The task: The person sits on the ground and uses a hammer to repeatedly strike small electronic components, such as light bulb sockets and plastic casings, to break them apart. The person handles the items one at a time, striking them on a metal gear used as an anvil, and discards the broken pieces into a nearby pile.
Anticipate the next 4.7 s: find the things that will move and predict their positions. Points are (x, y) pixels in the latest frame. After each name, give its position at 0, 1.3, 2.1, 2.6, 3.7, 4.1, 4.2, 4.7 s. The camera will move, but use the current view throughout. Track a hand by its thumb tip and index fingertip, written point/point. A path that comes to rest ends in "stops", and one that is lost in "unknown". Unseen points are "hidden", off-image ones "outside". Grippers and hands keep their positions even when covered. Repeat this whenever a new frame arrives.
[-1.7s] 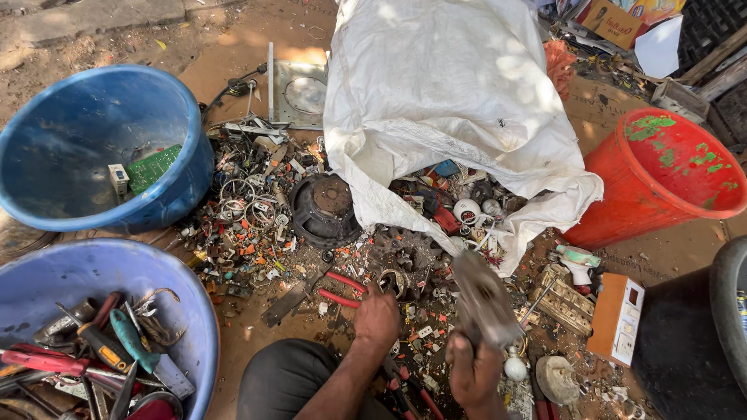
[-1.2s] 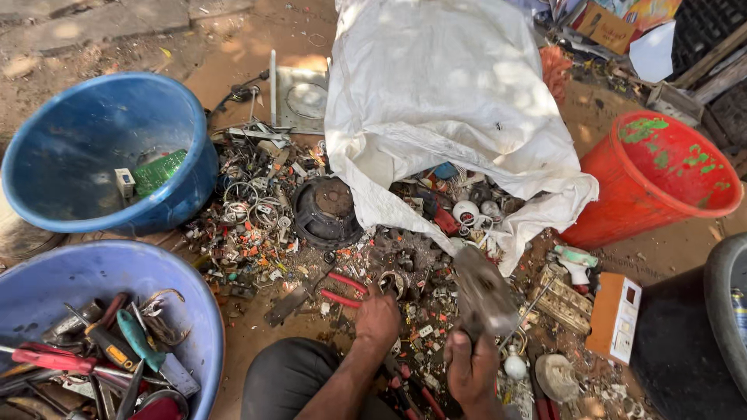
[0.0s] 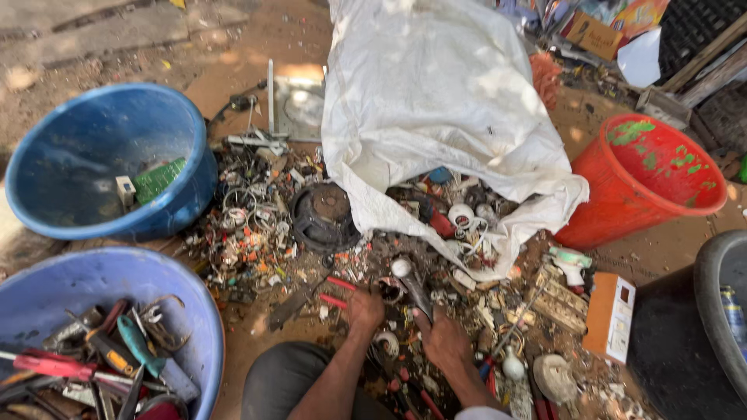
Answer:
hammer: (414, 288) (464, 361) stops
round bulb socket with pale metal rim: (390, 291) (433, 349) (434, 352) (420, 326) (416, 328) (423, 350) (424, 354) outside
left hand: (376, 281)/(374, 293) (424, 339)/(424, 348) (422, 343)/(413, 358) (402, 317)/(402, 309) (408, 313)/(413, 313) (417, 329)/(424, 330) (416, 328)/(421, 329) (400, 316)/(392, 308)
right hand: (421, 313)/(431, 321) (452, 331)/(443, 325) (437, 352)/(446, 336) (433, 337)/(427, 329) (444, 331)/(432, 323) (445, 344)/(432, 340) (440, 349)/(434, 341) (550, 351)/(547, 326)

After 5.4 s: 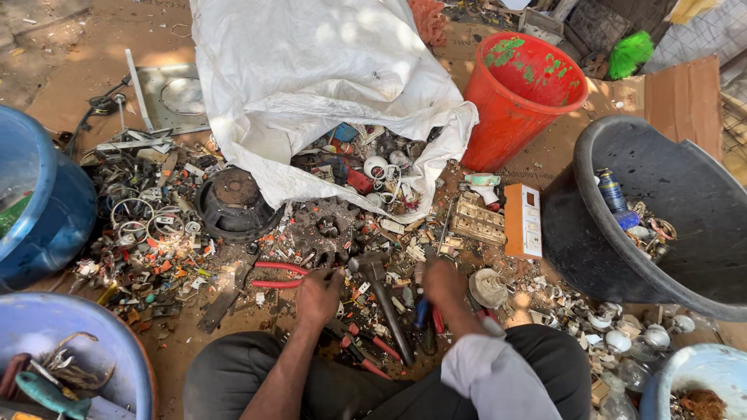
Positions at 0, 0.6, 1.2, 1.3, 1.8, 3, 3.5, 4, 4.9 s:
hammer: (383, 294) (383, 294) (372, 278) (372, 279) (403, 280) (332, 250) (337, 259) (401, 254) (371, 227)
brass socket ring: hidden (433, 245) (328, 258) stops
left hand: (338, 277)/(332, 276) (355, 280)/(353, 283) (316, 264)/(317, 264) (316, 265)/(317, 265) (315, 266)/(314, 268) (313, 263)/(309, 261) stops
right hand: (427, 276)/(427, 278) (438, 242)/(438, 235) (388, 309)/(393, 295) (389, 305)/(395, 296) (390, 301)/(377, 287) (365, 269)/(370, 280) (365, 285)/(364, 281) (397, 295)/(381, 285) (389, 273)/(380, 280)

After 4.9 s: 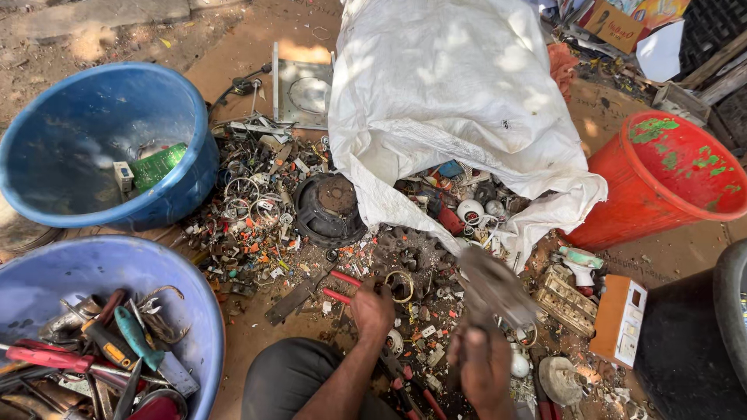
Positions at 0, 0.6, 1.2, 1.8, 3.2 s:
hammer: (490, 296) (524, 319) (545, 341) (521, 351) (432, 301)
brass socket ring: (399, 286) (398, 288) (395, 289) (398, 290) (402, 301)
right hand: (470, 334)/(455, 336) (484, 348)/(465, 341) (488, 360)/(473, 347) (476, 352)/(454, 345) (431, 319)/(432, 339)

